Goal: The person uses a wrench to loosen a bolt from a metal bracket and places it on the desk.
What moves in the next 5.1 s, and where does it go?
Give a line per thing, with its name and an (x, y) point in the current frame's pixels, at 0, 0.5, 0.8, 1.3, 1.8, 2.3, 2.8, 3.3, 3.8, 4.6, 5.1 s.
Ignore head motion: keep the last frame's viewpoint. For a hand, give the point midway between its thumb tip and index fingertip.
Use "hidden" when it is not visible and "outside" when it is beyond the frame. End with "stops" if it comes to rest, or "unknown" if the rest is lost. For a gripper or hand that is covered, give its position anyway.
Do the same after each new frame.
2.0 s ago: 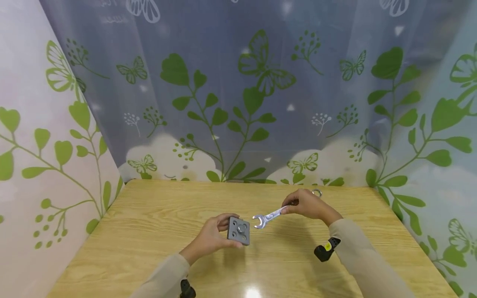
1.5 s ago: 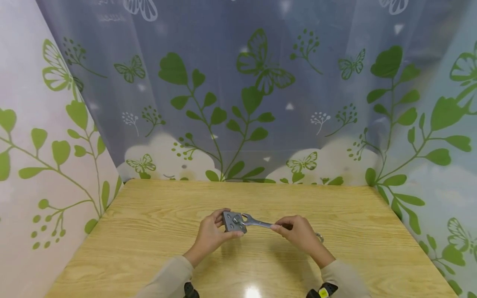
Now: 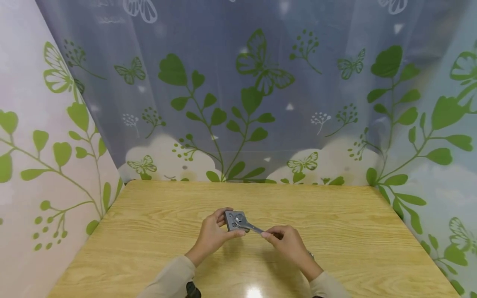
silver combination wrench: (270, 237) (272, 221) (266, 216) (261, 212) (275, 212) (287, 223) (275, 238) (267, 245) (264, 245) (258, 247) (261, 245)
gray square metal bracket: (237, 222) (240, 234) (244, 241) (249, 246) (246, 243) (239, 224) (237, 221) (234, 218) (235, 219) (236, 220) (239, 219)
silver hex bolt: (239, 219) (243, 232) (248, 238) (254, 243) (249, 242) (241, 222) (239, 218) stops
left hand: (238, 217) (242, 229) (246, 235) (252, 238) (248, 237) (240, 219) (239, 215) stops
right hand: (260, 230) (264, 220) (261, 214) (259, 211) (270, 211) (279, 220) (269, 235) (261, 240) (259, 239) (252, 242) (255, 238)

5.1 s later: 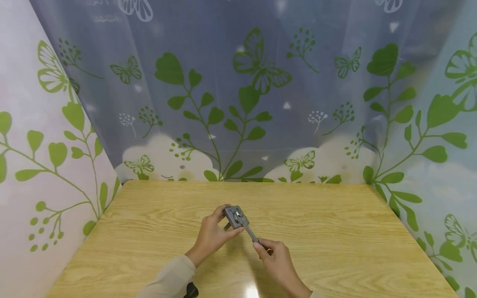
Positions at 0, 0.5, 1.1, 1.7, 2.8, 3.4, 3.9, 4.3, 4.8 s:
silver combination wrench: (259, 244) (268, 236) (273, 218) (266, 210) (277, 231) (263, 242) (255, 244) (255, 244) (269, 237)
gray square metal bracket: (236, 218) (235, 217) (242, 231) (248, 243) (231, 220) (230, 219) (233, 219) (232, 219) (236, 224)
silver hex bolt: (238, 214) (238, 215) (245, 229) (251, 240) (232, 217) (233, 216) (235, 216) (235, 217) (237, 222)
left hand: (237, 213) (237, 213) (242, 225) (248, 234) (231, 214) (233, 214) (234, 214) (235, 214) (235, 219)
right hand: (253, 237) (259, 229) (263, 217) (261, 212) (264, 226) (254, 235) (249, 238) (251, 236) (259, 232)

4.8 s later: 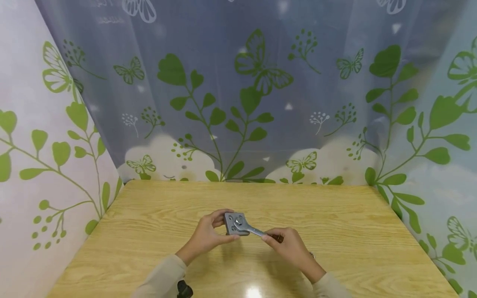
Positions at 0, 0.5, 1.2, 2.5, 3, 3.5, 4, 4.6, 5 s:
silver combination wrench: (271, 238) (270, 222) (263, 219) (269, 240) (265, 243) (260, 244) (261, 243) (275, 236) (273, 223)
gray square metal bracket: (237, 224) (242, 238) (245, 251) (237, 225) (236, 224) (237, 221) (238, 220) (241, 228) (242, 233)
silver hex bolt: (238, 222) (245, 236) (249, 249) (239, 221) (239, 221) (239, 217) (240, 217) (243, 226) (245, 230)
left hand: (236, 220) (242, 232) (245, 243) (238, 219) (238, 219) (239, 215) (241, 215) (240, 222) (241, 226)
right hand: (260, 233) (263, 221) (260, 220) (263, 234) (259, 236) (255, 237) (256, 235) (264, 231) (263, 222)

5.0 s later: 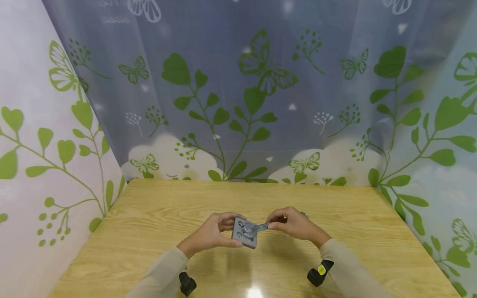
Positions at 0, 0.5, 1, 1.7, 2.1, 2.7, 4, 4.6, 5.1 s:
silver combination wrench: (275, 223) (268, 220) (266, 226) (299, 223) (305, 236) stops
gray square metal bracket: (244, 233) (247, 243) (251, 254) (239, 246) (236, 243) (237, 241) (242, 233) stops
silver hex bolt: (247, 230) (250, 240) (254, 252) (240, 243) (237, 240) (238, 238) (247, 231) stops
left hand: (244, 226) (247, 233) (250, 241) (238, 236) (235, 233) (236, 231) (245, 227) (249, 228) (248, 229)
right hand: (266, 222) (262, 220) (261, 225) (286, 220) (291, 230) (293, 234) (253, 225) (248, 227) (248, 229)

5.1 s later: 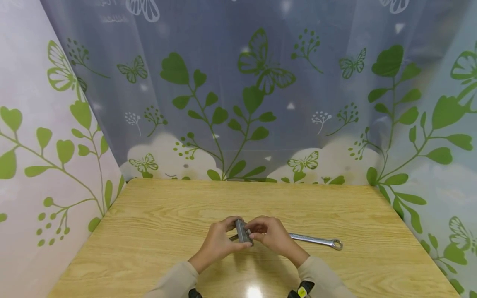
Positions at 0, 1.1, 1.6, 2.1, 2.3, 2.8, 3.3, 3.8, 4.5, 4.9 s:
right hand: (247, 227) (248, 230) (254, 225) (255, 221) (252, 219) (247, 224) (248, 222) (248, 222) (249, 221) (251, 225)

